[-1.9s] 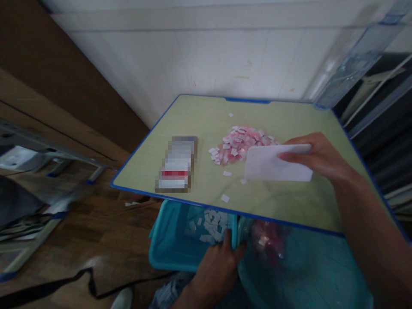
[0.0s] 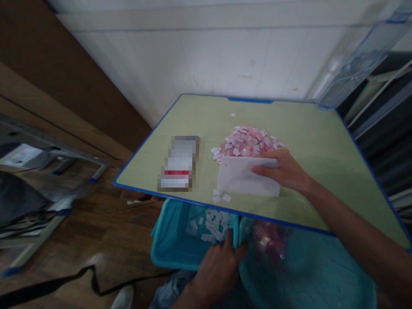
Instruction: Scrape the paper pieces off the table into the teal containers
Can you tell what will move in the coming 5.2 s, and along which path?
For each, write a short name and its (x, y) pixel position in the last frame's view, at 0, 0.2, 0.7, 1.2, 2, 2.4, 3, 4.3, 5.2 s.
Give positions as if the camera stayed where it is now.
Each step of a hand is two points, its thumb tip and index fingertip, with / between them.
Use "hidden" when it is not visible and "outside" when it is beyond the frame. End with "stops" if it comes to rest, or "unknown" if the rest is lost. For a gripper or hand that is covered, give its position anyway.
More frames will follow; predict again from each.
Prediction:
white plastic scraper: (248, 176) (252, 172) (245, 188) (232, 192) (283, 149) (271, 159) (261, 153) (259, 158) (260, 161)
white paper piece: (227, 197) (227, 197) (221, 203) (214, 210) hidden hidden hidden hidden hidden
white paper piece: (216, 192) (217, 191) (210, 198) (202, 206) hidden hidden hidden hidden hidden
left hand: (235, 263)/(247, 246) (236, 264)/(247, 247) (235, 265)/(245, 252) (233, 269)/(241, 255) (235, 268)/(244, 252) (234, 268)/(246, 252) (234, 269)/(246, 250) stops
right hand: (252, 169)/(253, 171) (256, 165)/(256, 168) (251, 181)/(254, 186) (238, 187)/(236, 186) (289, 145)/(288, 143) (274, 155)/(271, 152) (268, 155)/(261, 153) (265, 159)/(258, 155) (266, 160)/(261, 159)

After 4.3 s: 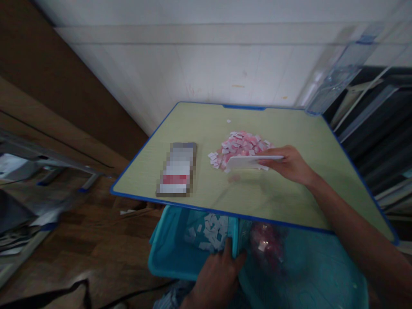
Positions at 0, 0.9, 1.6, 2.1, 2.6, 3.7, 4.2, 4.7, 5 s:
white plastic scraper: (254, 161) (255, 164) (272, 159) (260, 165) (242, 184) (280, 174) (290, 192) (305, 169) (302, 164)
right hand: (260, 163)/(253, 159) (261, 164)/(256, 162) (276, 155)/(277, 157) (265, 163)/(262, 162) (252, 185)/(241, 186) (287, 172)/(278, 171) (299, 185)/(289, 190) (312, 162)/(308, 160) (310, 159)/(307, 158)

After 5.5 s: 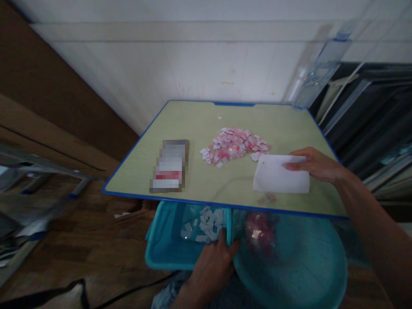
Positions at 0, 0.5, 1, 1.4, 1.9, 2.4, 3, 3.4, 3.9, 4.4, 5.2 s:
white plastic scraper: (282, 174) (288, 190) (298, 202) (266, 139) (264, 146) (266, 144) (272, 144) (264, 151) (276, 149) (260, 161) (279, 149)
translucent pink paper piece: hidden hidden hidden hidden (241, 165) (241, 165) (241, 165) (241, 165) (241, 165) (234, 183) (231, 185)
right hand: (286, 168)/(286, 170) (294, 184)/(293, 186) (306, 201)/(301, 197) (270, 135)/(273, 133) (266, 142)/(263, 142) (271, 140)/(268, 139) (275, 141)/(273, 141) (268, 148)/(264, 147) (279, 147)/(275, 147) (264, 157)/(260, 157) (283, 145)/(280, 144)

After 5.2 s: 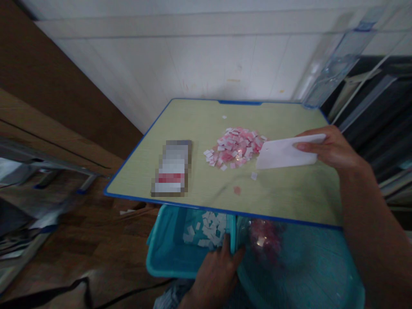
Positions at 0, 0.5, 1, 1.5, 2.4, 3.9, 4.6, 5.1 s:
white plastic scraper: (290, 152) (290, 163) (281, 163) (285, 160) (283, 159) (256, 165) (272, 155) (276, 154)
right hand: (294, 148)/(291, 147) (295, 158)/(289, 157) (287, 158)/(282, 157) (288, 157)/(284, 156) (286, 154)/(282, 153) (261, 166)/(257, 161) (280, 154)/(274, 152) (281, 154)/(276, 151)

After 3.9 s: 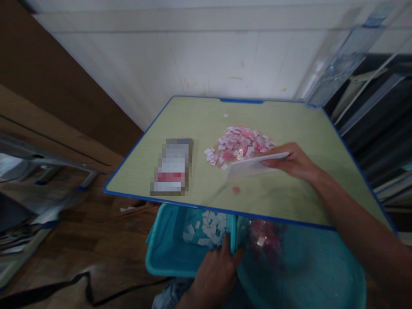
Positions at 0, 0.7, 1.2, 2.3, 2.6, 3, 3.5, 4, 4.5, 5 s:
white plastic scraper: (257, 165) (274, 155) (278, 154) (288, 168) (271, 163) (251, 173) (272, 185) (274, 168) (296, 196) (310, 207)
translucent pink paper piece: (236, 190) (236, 190) (236, 190) (236, 190) (236, 190) (236, 190) (236, 190) (236, 190) (271, 219) hidden
right hand: (263, 165)/(258, 160) (282, 154)/(276, 151) (283, 154)/(278, 151) (291, 171)/(282, 168) (280, 164)/(271, 158) (258, 171)/(251, 167) (282, 181)/(275, 179) (282, 165)/(276, 161) (305, 195)/(297, 192) (318, 206)/(315, 207)

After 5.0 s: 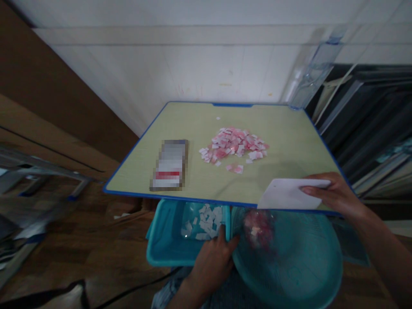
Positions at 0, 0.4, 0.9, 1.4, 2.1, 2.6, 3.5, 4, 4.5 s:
white plastic scraper: (293, 194) (297, 180) (299, 197) (278, 184) (249, 166) (238, 171) (269, 147) (270, 150) (265, 161)
right hand: (299, 192)/(297, 194) (305, 180)/(300, 177) (305, 195)/(303, 195) unknown

